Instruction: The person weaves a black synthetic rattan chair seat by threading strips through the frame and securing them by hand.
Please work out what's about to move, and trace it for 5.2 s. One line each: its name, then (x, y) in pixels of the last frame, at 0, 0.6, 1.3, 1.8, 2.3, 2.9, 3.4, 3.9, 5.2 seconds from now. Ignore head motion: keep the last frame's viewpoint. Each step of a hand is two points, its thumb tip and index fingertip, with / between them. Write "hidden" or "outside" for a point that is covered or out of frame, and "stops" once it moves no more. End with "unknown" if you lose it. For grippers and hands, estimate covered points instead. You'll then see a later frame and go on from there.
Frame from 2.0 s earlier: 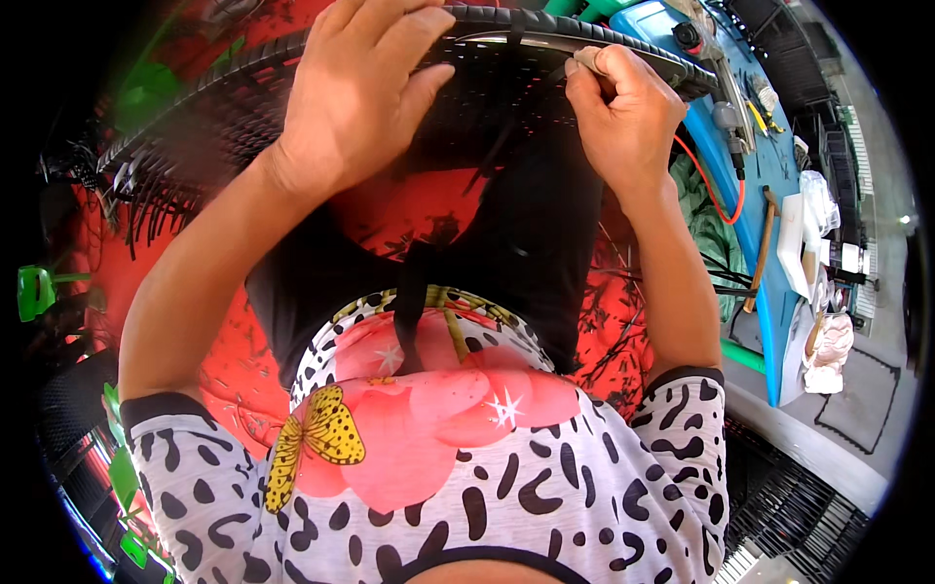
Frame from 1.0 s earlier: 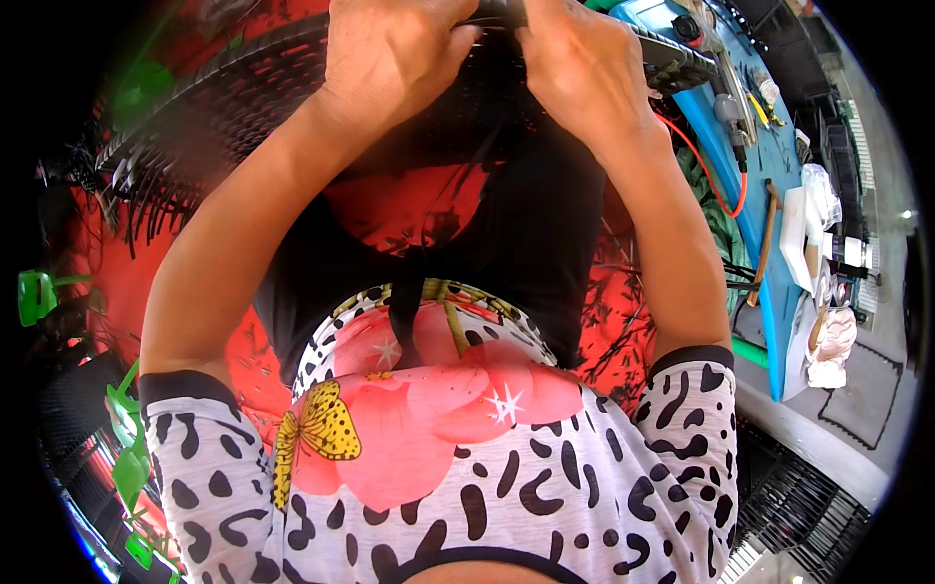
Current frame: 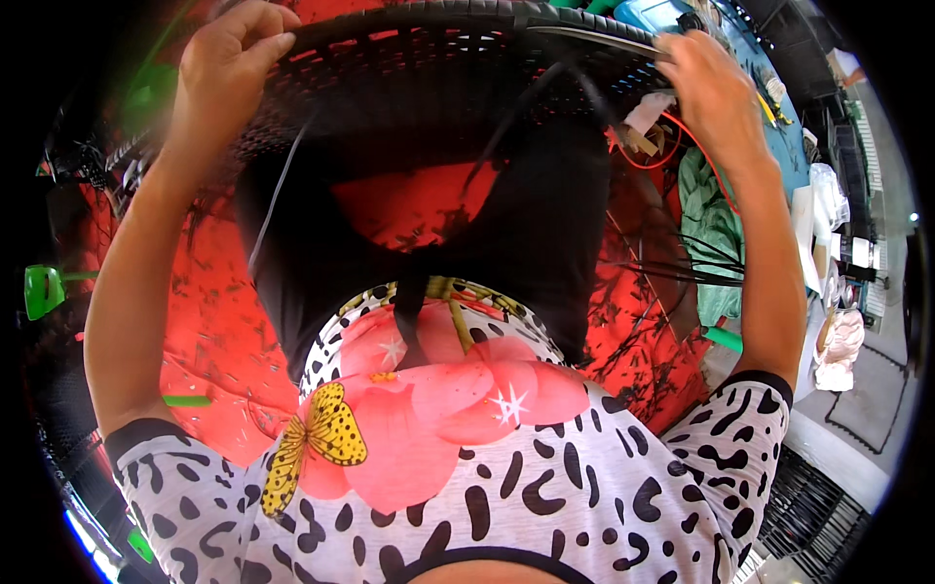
metal weaving blade with ribbon: (614, 42) (663, 85) (397, 81) (575, 36) (579, 45) (565, 62) (533, 122) (552, 69) (505, 46)
long black rattan strip: (424, 18) (386, 18) (253, 61) (182, 118) (189, 196) (311, 193) (343, 107) (390, 45) (392, 17)
left hand: (271, 33)/(277, 27) (200, 61)/(199, 70) (99, 169)/(101, 166) (76, 237)/(78, 241) (132, 254)/(134, 260) (209, 279)/(207, 276) (303, 141)/(302, 120) (376, 73)/(385, 51) (359, 43)/(377, 8)
right hand: (675, 62)/(675, 50) (663, 104)/(672, 89) (446, 52)/(445, 26) (598, 66)/(609, 18) (596, 77)/(611, 32) (610, 93)/(600, 56) (577, 150)/(570, 117) (598, 106)/(592, 73) (534, 59)/(539, 42)

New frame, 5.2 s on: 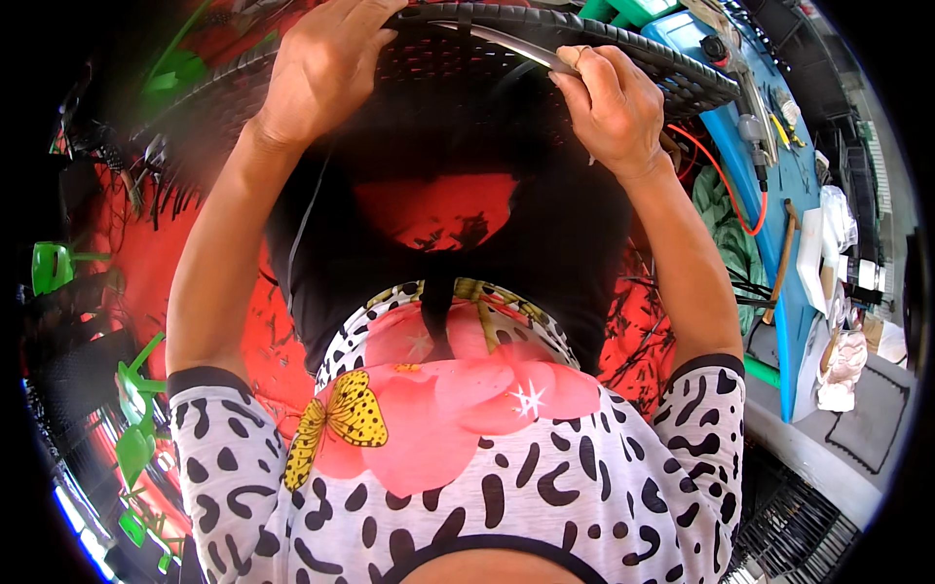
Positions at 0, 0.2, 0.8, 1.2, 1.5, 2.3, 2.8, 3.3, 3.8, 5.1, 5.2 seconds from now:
metal weaving blade with ribbon: (532, 51) (523, 54) (551, 63) stops
long black rattan strip: (413, 15) (387, 34) (324, 76) (368, 239) (370, 258) (426, 250) (475, 132) (505, 44) (488, 44) (473, 31) (474, 32)
left hand: (377, 41)/(399, 4) (378, 85)/(395, 50) (320, 132)/(317, 115) (328, 267)/(331, 257) (358, 273)/(363, 264) (410, 250)/(412, 247) (419, 147)/(422, 131) (444, 42)/(448, 5) (449, 33)/(451, 7) (441, 34)/(456, 5) (439, 36)/(452, 14)
right hand: (560, 67)/(567, 50) (563, 72)/(566, 51) (492, 152)/(488, 142) (443, 204)/(444, 200) (410, 263)/(408, 247) (447, 257)/(444, 242) (513, 131)/(522, 130) (534, 71)/(546, 77) (519, 74)/(516, 55) (488, 44)/(496, 35) (488, 46)/(498, 37)

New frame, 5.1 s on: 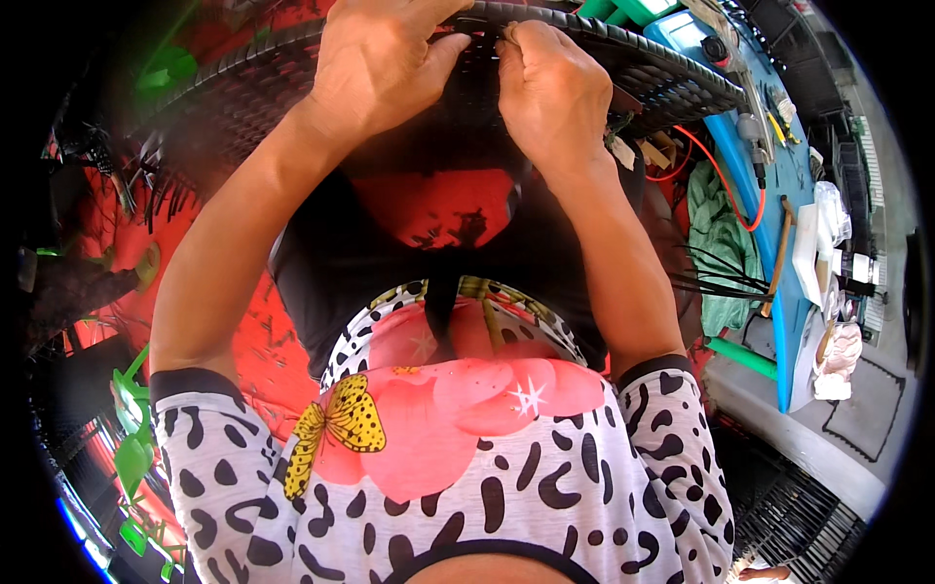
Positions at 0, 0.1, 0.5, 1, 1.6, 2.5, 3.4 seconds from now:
metal weaving blade with ribbon: (619, 99) (619, 99) (556, 64) (691, 139) (683, 137) (507, 15) (595, 28)
long black rattan strip: (488, 26) (489, 27) (514, 42) (551, 64) (500, 28) (292, 32) (514, 62)
left hand: (456, 28)/outside (453, 30)/(470, 8) (456, 24)/(478, 11) (445, 21)/(444, 10) (285, 7)/(281, 1) (124, 91)/(129, 85) (209, 114)/(257, 85)
right hand: (501, 39)/(509, 31) (500, 42)/(511, 33) (582, 78)/(593, 50) (675, 147)/(668, 135) (688, 144)/(700, 131) (579, 43)/outside (571, 66)/(617, 37)

